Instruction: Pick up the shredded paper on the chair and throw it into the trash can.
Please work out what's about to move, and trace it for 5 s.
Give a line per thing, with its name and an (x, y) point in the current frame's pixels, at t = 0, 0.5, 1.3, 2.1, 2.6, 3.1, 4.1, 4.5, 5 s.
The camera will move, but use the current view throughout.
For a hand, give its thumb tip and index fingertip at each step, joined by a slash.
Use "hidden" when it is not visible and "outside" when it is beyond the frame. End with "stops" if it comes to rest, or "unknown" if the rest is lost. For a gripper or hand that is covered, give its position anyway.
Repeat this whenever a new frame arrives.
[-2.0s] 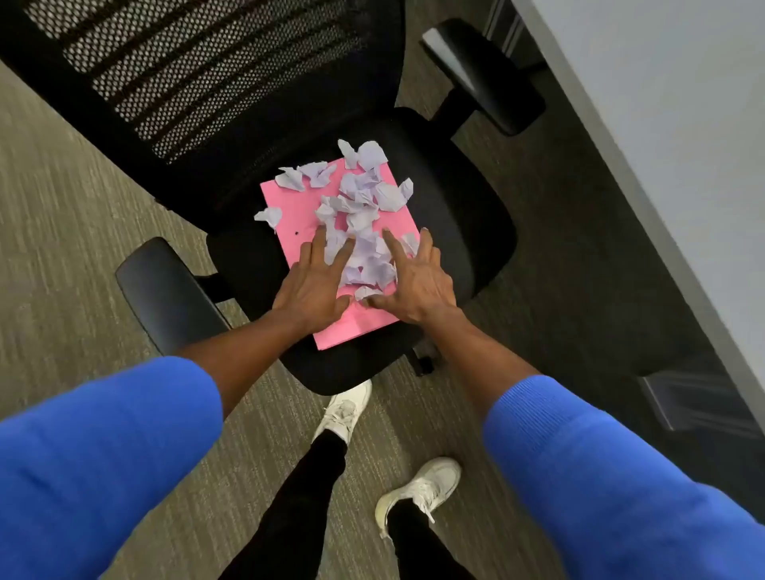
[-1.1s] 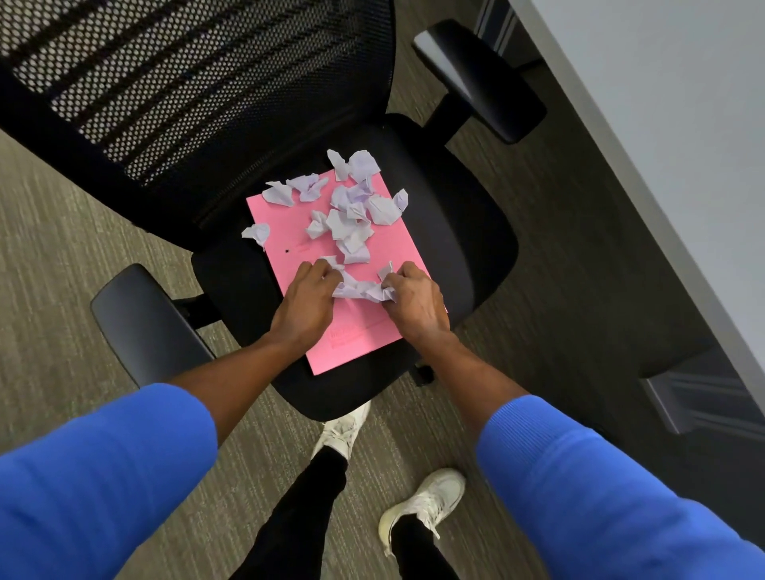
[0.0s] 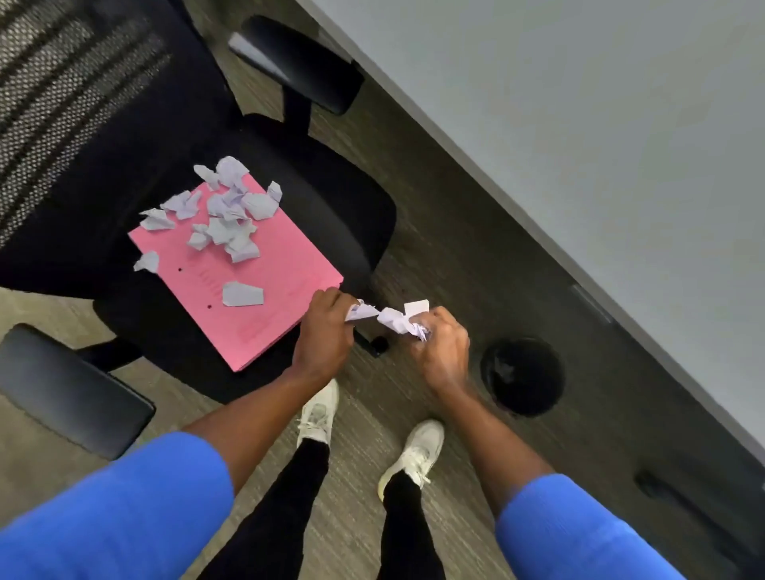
bunch of white paper scraps: (392, 318) (520, 386) (537, 386) hidden hidden hidden hidden hidden hidden
bunch of white paper scraps: (229, 221) (229, 221) (229, 221) (229, 221) (229, 221) (229, 221) (244, 229) (249, 246) (294, 268)
left hand: (342, 324)/(353, 311) (483, 379)/(492, 366) (531, 398)/(520, 354) (486, 385)/(474, 375) (388, 328)/(384, 324) (277, 298)/(207, 254) (247, 271)/(243, 250) (221, 283)/(236, 269) (268, 303)/(276, 286)
right hand: (412, 338)/(408, 330) (527, 405)/(530, 402) (535, 397)/(549, 381) (511, 372)/(518, 356) (412, 320)/(421, 289) (285, 282)/(296, 229) (263, 221)/(228, 212) (266, 236)/(262, 235) (325, 272)/(315, 264)

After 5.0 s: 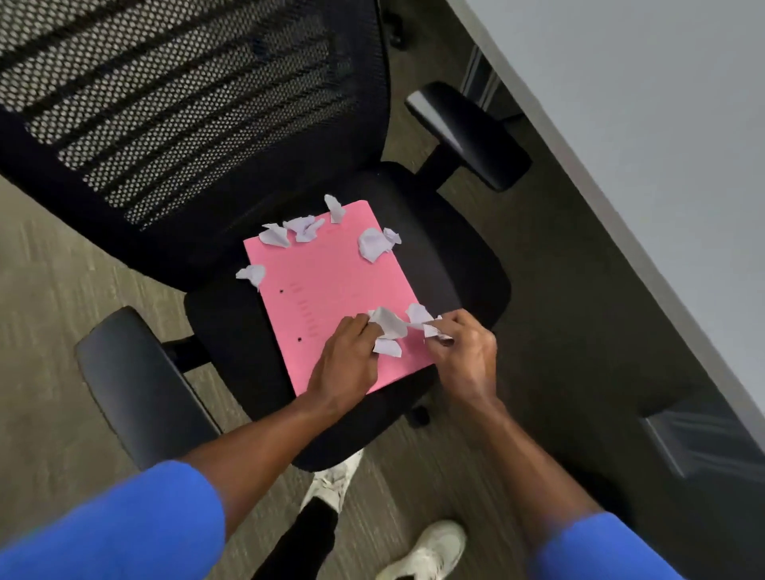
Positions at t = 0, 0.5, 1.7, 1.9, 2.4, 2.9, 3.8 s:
bunch of white paper scraps: (402, 326) (539, 433) (597, 525) (593, 515) hidden hidden hidden
left hand: (363, 355)/(376, 339) (503, 442)/(515, 434) (596, 547)/(587, 522) (590, 549)/(579, 530) (548, 513)/(542, 511) (441, 369)/(428, 379) (265, 274)/(250, 259)
right hand: (434, 342)/(426, 329) (551, 464)/(551, 457) (614, 556)/(618, 546) (602, 554)/(613, 543) (575, 513)/(588, 495) (485, 379)/(512, 353) (362, 261)/(379, 216)

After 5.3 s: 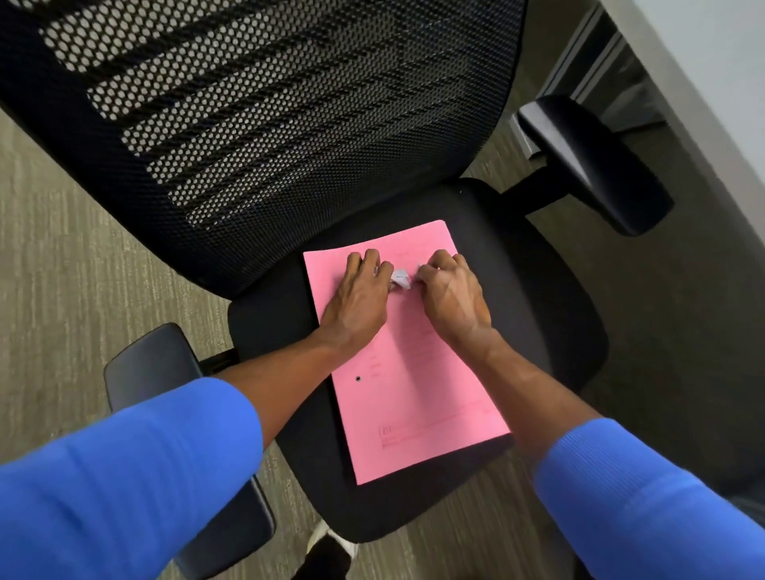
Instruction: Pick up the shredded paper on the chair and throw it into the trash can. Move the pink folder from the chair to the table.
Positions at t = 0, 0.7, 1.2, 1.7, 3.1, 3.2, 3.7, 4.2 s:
bunch of white paper scraps: (404, 279) (544, 402) (656, 574) outside hidden hidden hidden hidden
left hand: (380, 283)/(384, 273) (521, 382)/(522, 382) (643, 548)/(633, 538) outside outside (623, 567)/(618, 560) (508, 444)/(511, 460) (386, 394)/(343, 381)
right hand: (432, 275)/(424, 276) (558, 413)/(559, 405) outside outside outside outside (592, 466)/(595, 449) (503, 391)/(526, 381)

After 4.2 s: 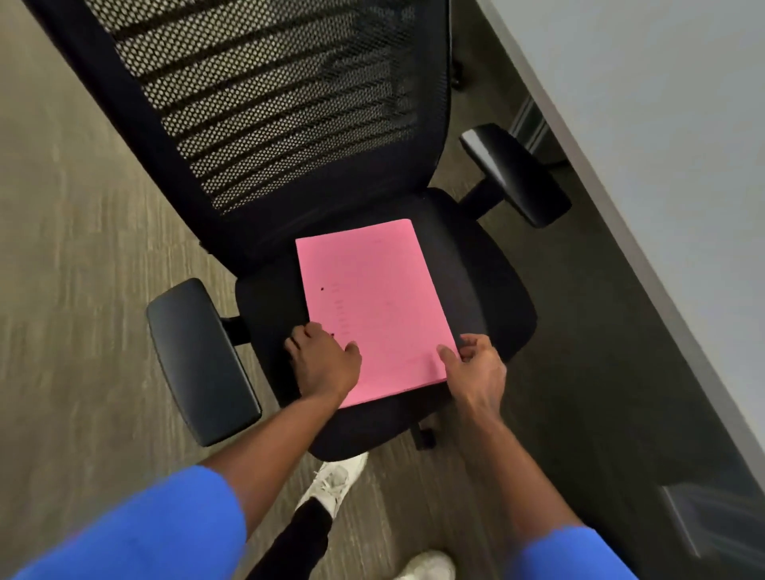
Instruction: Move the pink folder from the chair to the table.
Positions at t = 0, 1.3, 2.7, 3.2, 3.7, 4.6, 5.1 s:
pink folder: (375, 309) (514, 386) outside outside outside outside outside
left hand: (352, 343)/(321, 334) (427, 425)/(429, 373) (694, 240)/outside (761, 175)/outside outside outside outside
right hand: (442, 344)/(463, 339) (643, 574)/(657, 523) outside outside outside outside outside

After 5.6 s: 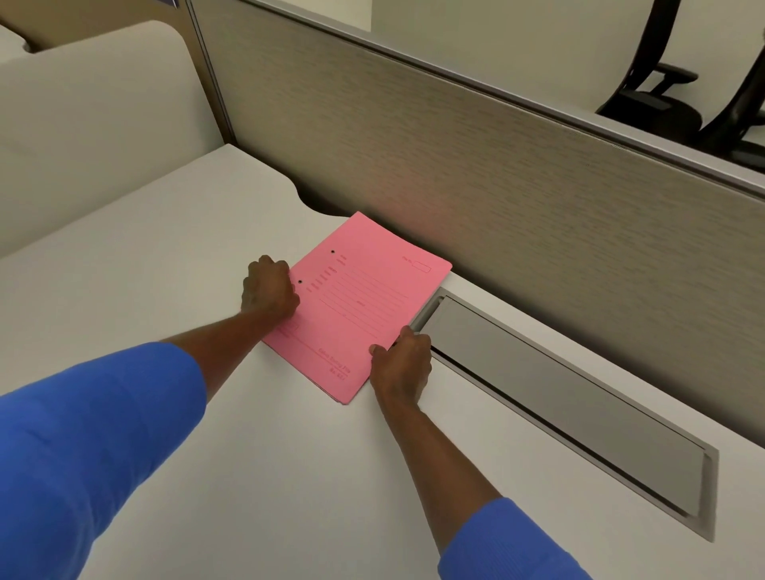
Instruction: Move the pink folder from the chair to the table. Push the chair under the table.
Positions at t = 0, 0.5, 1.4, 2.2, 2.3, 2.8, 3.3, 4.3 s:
left hand: (289, 290)/(282, 282) (297, 288)/(282, 277) (229, 475)/(208, 478) outside outside unknown
right hand: (378, 346)/(392, 336) (377, 348)/(391, 340) (355, 539)/(373, 503) outside outside outside unknown

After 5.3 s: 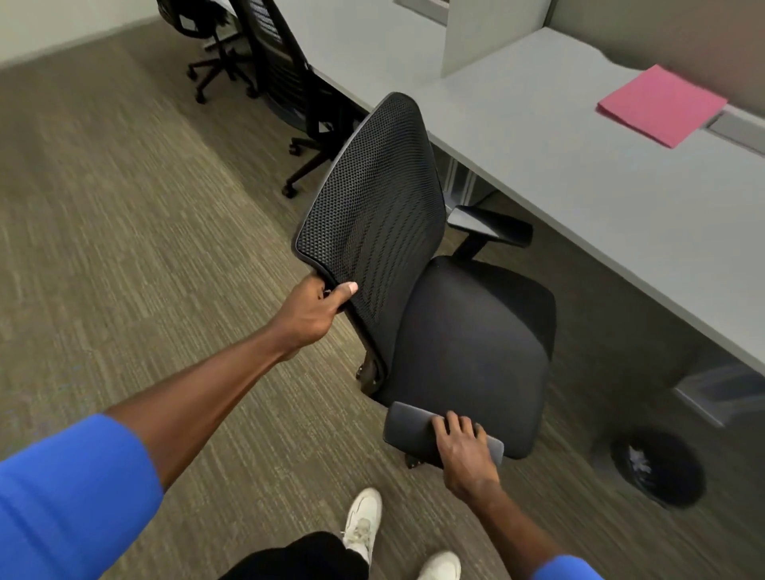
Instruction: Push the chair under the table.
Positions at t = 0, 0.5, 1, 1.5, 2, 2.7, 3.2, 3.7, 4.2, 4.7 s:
black mesh office chair: (418, 305) (445, 317) (476, 327) (486, 343) (508, 348) (513, 351) (528, 333) (534, 320) (538, 313) (547, 308)
left hand: (354, 281)/(358, 280) (436, 335)/(427, 349) (471, 408)/(483, 404) (436, 250)/(425, 227) (452, 247)/(447, 224) (502, 234)/(483, 228) (534, 211)/(517, 212) (570, 184)/(547, 187) (581, 172)/(559, 176) (592, 159)/(565, 167)
right hand: (453, 462)/(440, 423) (527, 459)/(515, 430) (506, 458)/(530, 410) (487, 404)/(542, 385) (517, 400)/(572, 401) (658, 371)/(651, 383) (724, 322)/(708, 337) (751, 277)/(734, 295) outside/(750, 278) outside/(748, 270)

